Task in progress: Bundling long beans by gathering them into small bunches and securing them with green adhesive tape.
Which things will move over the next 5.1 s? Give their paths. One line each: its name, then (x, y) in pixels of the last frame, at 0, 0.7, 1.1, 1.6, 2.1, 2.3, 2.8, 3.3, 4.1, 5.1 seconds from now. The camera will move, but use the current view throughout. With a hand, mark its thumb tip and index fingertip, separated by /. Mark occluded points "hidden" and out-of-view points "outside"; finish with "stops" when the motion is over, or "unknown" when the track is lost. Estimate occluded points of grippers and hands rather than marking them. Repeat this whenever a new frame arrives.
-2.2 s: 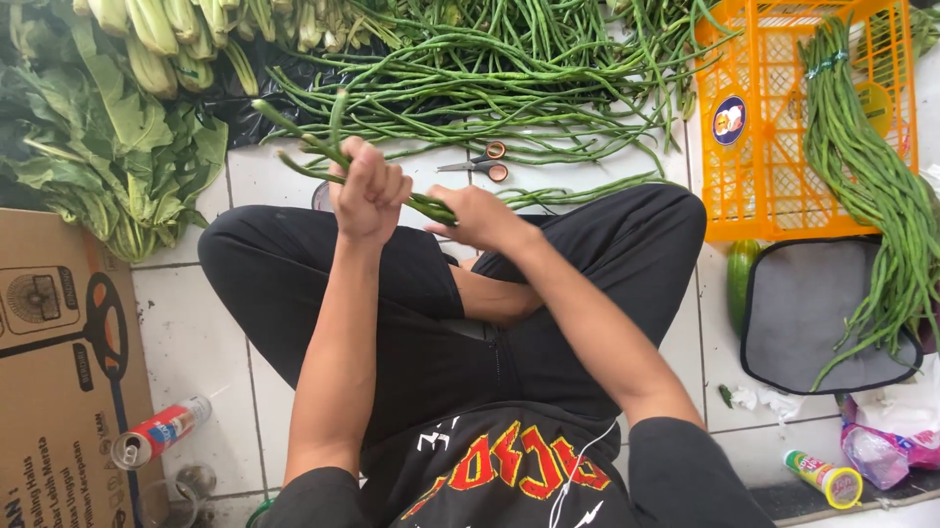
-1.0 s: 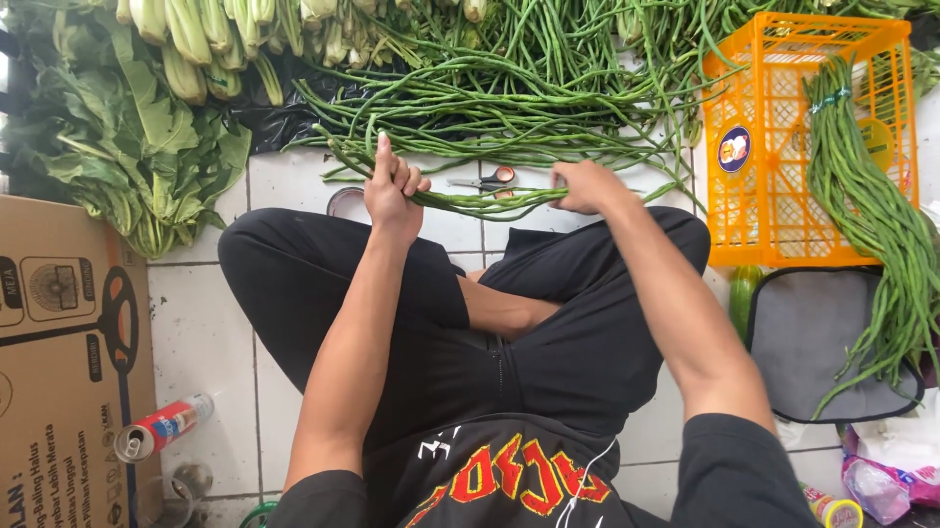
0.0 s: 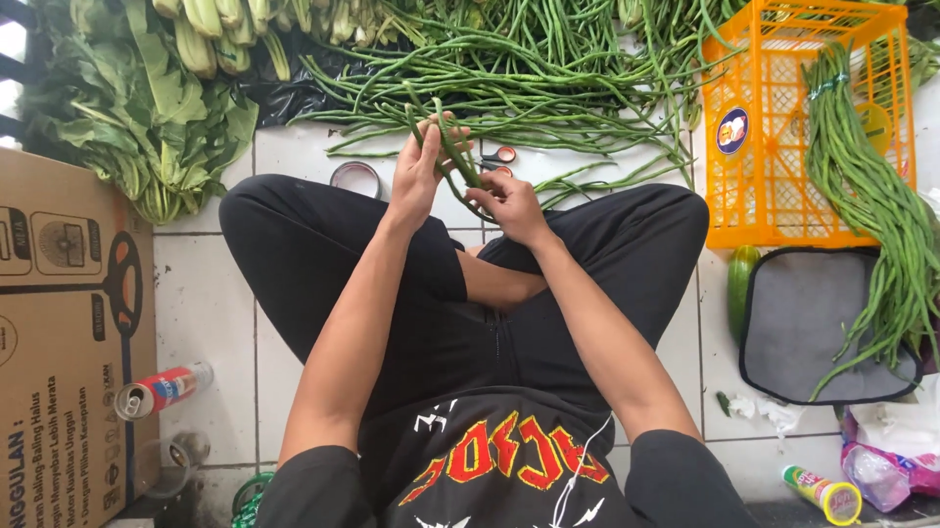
small bunch of long green beans: (470, 188) (465, 198) (469, 201) (469, 201) (466, 202) (465, 199) (460, 198) (458, 196) (460, 200) (450, 194)
left hand: (432, 127)/(447, 114) (411, 138)/(424, 142) (450, 155)/(450, 143) (417, 136)/(431, 139) (430, 138)/(448, 149) (426, 137)/(445, 147) (402, 135)/(425, 122) (404, 132)/(425, 120) (427, 138)/(433, 143) (412, 133)/(425, 132)
right hand: (468, 193)/(470, 184) (471, 195)/(472, 192) (467, 201)/(469, 187) (470, 199)/(473, 190) (462, 206)/(464, 196) (464, 201)/(465, 190) (468, 191)/(467, 187) (467, 196)/(466, 189) (461, 191)/(466, 180) (453, 187)/(452, 152)

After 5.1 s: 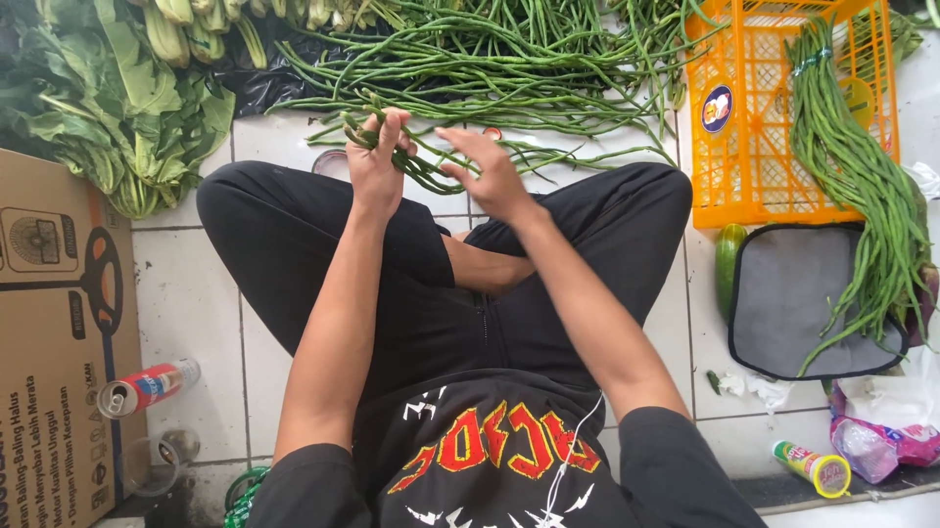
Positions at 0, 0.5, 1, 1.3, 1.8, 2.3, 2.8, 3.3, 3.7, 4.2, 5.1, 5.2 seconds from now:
small bunch of long green beans: (435, 176) (428, 175) (466, 161) (446, 200) (439, 184) (444, 182) (447, 185) (445, 182) stops
left hand: (393, 114)/(406, 113) (387, 112)/(391, 153) (331, 114)/(349, 155) (377, 113)/(385, 157) (407, 124)/(416, 99) (428, 148)/(420, 106) (423, 128)/(440, 116) (414, 123)/(436, 111) (421, 127)/(440, 123) (417, 125)/(440, 126) (420, 127)/(442, 114) (423, 130)/(442, 117)
right hand: (438, 169)/(435, 133) (412, 197)/(416, 148) (558, 152)/(562, 146) (476, 197)/(480, 143) (432, 182)/(437, 157) (441, 179)/(449, 164) (443, 174)/(455, 159) (441, 180)/(448, 164) (443, 176)/(453, 163) (435, 183)/(444, 171) stops

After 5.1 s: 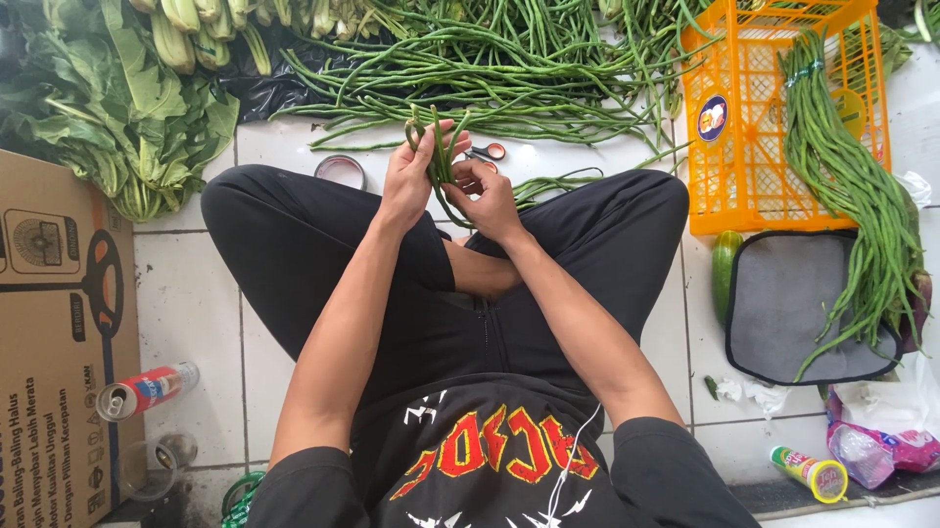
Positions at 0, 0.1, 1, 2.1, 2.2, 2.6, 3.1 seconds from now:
left hand: (427, 132)/(448, 119) (429, 134)/(448, 122) (423, 131)/(447, 134) (411, 124)/(444, 137) (411, 126)/(444, 138) (407, 124)/(434, 149) (411, 114)/(409, 162)
right hand: (439, 187)/(449, 174) (441, 184)/(451, 171) (443, 180)/(454, 165) (443, 180)/(447, 168) (445, 177)/(449, 165) (444, 180)/(450, 167) (418, 205)/(441, 173)

